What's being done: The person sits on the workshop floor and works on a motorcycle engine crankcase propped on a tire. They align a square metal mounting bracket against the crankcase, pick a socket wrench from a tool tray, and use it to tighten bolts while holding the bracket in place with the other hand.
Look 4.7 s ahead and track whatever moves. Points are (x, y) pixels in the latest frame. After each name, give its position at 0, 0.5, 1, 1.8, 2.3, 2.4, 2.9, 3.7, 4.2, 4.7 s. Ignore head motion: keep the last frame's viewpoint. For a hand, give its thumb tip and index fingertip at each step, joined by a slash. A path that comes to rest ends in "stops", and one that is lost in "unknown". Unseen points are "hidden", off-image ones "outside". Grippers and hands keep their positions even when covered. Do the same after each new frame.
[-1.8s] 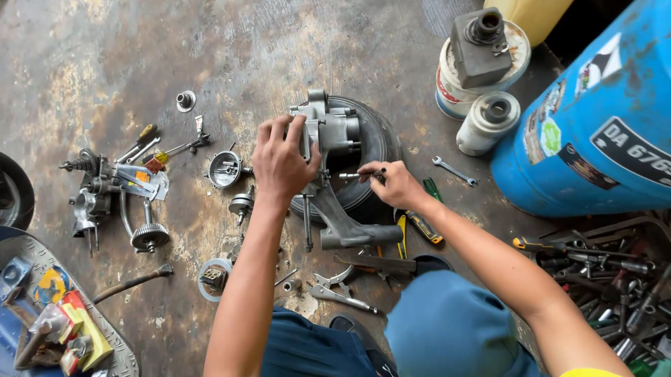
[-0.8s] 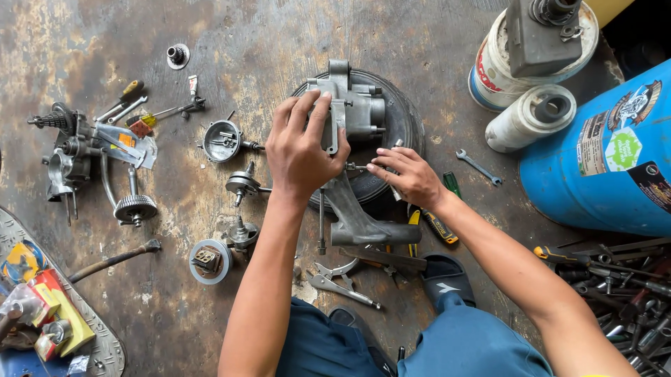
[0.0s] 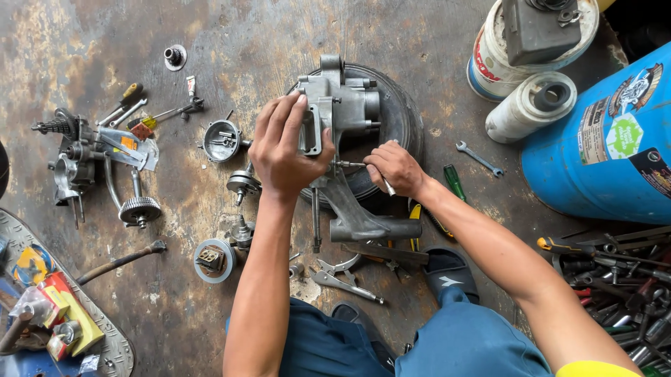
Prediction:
grey metal engine crankcase: (333, 134) (329, 138) (310, 138) (298, 144) (288, 144) (286, 144) (280, 149) (282, 148) (277, 155) (275, 155)
Y-shaped socket wrench: (380, 167) (377, 162) (362, 167) (368, 164) (357, 164) (360, 162) (356, 165) (359, 163) (364, 167) (363, 167)
left hand: (326, 126)/(306, 97) (325, 126)/(303, 97) (266, 160)/(201, 144) (252, 165)/(206, 159) (253, 159)/(205, 155) (253, 158)/(205, 152) (250, 160)/(201, 154) (259, 155)/(206, 148) stops
right hand: (368, 167)/(364, 160) (368, 151)/(366, 174) (346, 160)/(347, 179) (354, 169)/(344, 163) (345, 165)/(337, 163) (345, 163)/(337, 163) (343, 160)/(339, 160) (356, 174)/(348, 171) (357, 167)/(350, 163) (357, 166)/(349, 166)

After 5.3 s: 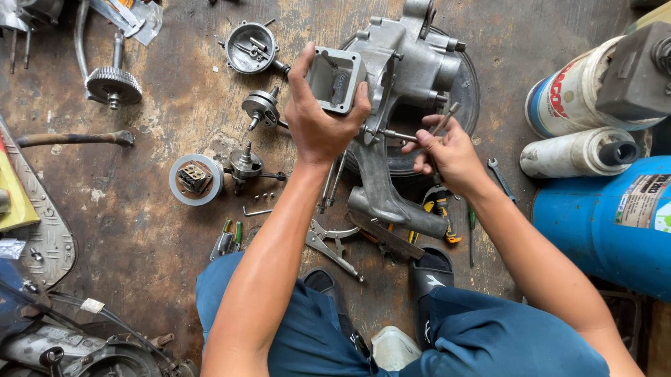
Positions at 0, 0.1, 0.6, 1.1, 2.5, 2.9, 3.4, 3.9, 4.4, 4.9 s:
grey metal engine crankcase: (382, 91) (382, 92) (382, 95) (377, 93) (382, 95) (387, 95) (396, 97) (400, 99) (399, 100) (403, 96)
Y-shaped socket wrench: (428, 141) (425, 143) (411, 151) (408, 139) (418, 148) (432, 161) (432, 152) stops
left hand: (364, 84)/(313, 46) (364, 85)/(314, 47) (365, 86)/(315, 49) (368, 87)/(316, 46) (370, 86)/(318, 46) (378, 86)/(326, 46) (397, 93)/(347, 47) (398, 94)/(352, 49) stops
right hand: (424, 135)/(425, 125) (419, 139)/(419, 136) (386, 136)/(384, 137) (382, 128)/(388, 140) (411, 133)/(399, 136) (424, 162)/(414, 141) (416, 154)/(408, 139) (416, 151)/(405, 140) (415, 140)/(407, 143) (422, 155)/(407, 139)

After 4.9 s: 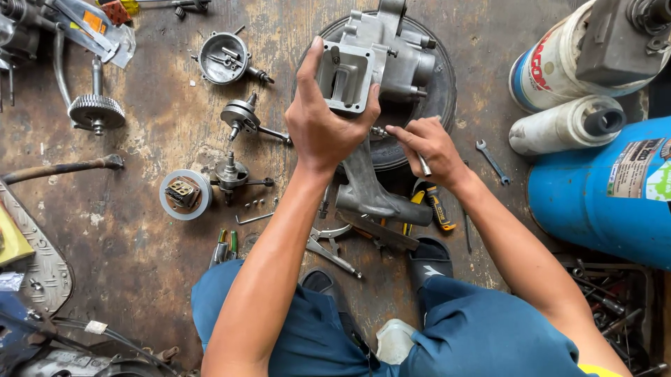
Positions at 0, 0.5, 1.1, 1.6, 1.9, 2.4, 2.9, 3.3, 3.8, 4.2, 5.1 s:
right hand: (406, 144)/(388, 130) (400, 139)/(391, 133) (404, 133)/(392, 142) (401, 139)/(394, 132) (397, 137)/(390, 125) (396, 138)/(392, 135) (397, 133)/(388, 145) (395, 128)/(386, 142) (398, 146)/(392, 140) (396, 143)/(390, 133) (395, 140)/(394, 145)

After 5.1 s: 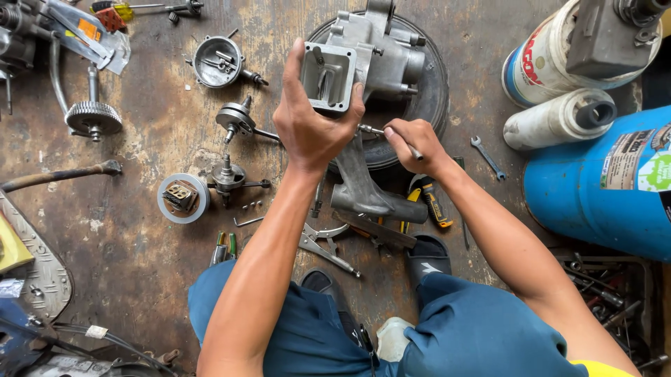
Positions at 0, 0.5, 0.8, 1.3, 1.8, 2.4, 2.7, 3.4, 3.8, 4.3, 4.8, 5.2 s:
Y-shaped socket wrench: (402, 138) (398, 140) (398, 138) (397, 143) (380, 153) (401, 142) (394, 138) (387, 138) (391, 138) (390, 131) (395, 134) (391, 138)
left hand: (355, 82)/(293, 40) (353, 83)/(294, 44) (333, 88)/(274, 49) (327, 90)/(275, 53) (325, 92)/(272, 52) (308, 92)/(251, 57) (311, 93)/(253, 58) (309, 93)/(252, 59) (312, 93)/(254, 59) (307, 95)/(253, 61) (308, 92)/(256, 55) (311, 91)/(256, 55)
right hand: (389, 132)/(388, 137) (387, 140)/(388, 132) (382, 135)/(390, 133) (397, 135)/(393, 125) (368, 145)/(366, 136) (393, 128)/(383, 137) (385, 137)/(373, 130) (382, 130)/(367, 131) (378, 132)/(366, 127) (378, 142)/(364, 135) (385, 137)/(371, 130) (381, 136)/(367, 133)

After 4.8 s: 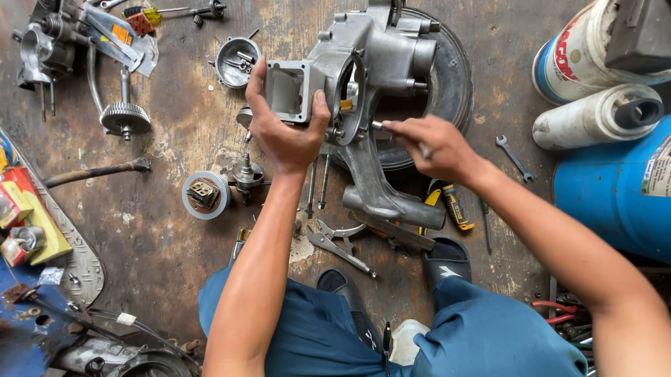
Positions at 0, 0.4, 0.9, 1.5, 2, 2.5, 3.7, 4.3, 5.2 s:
Y-shaped socket wrench: (410, 134) (406, 137) (404, 138) (409, 137) (384, 135) stops
right hand: (399, 137)/(385, 130) (395, 136)/(381, 133) (396, 131)/(385, 137) (397, 136)/(381, 124) (360, 130)/(370, 128) (369, 128)/(368, 124) (365, 137)/(367, 124) (363, 135)/(369, 130) (362, 134)/(367, 130)

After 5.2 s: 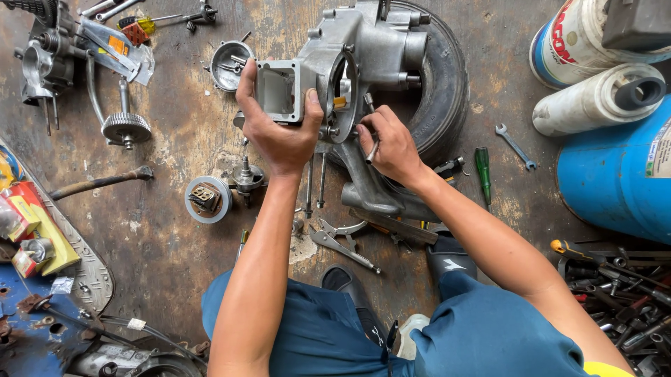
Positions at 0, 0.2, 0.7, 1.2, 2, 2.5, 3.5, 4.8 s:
left hand: (308, 94)/(250, 61) (306, 93)/(250, 60) (307, 95)/(250, 61) (307, 94)/(249, 60) (308, 93)/(251, 59) (308, 94)/(252, 59) (315, 91)/(256, 56) (320, 91)/(263, 55)

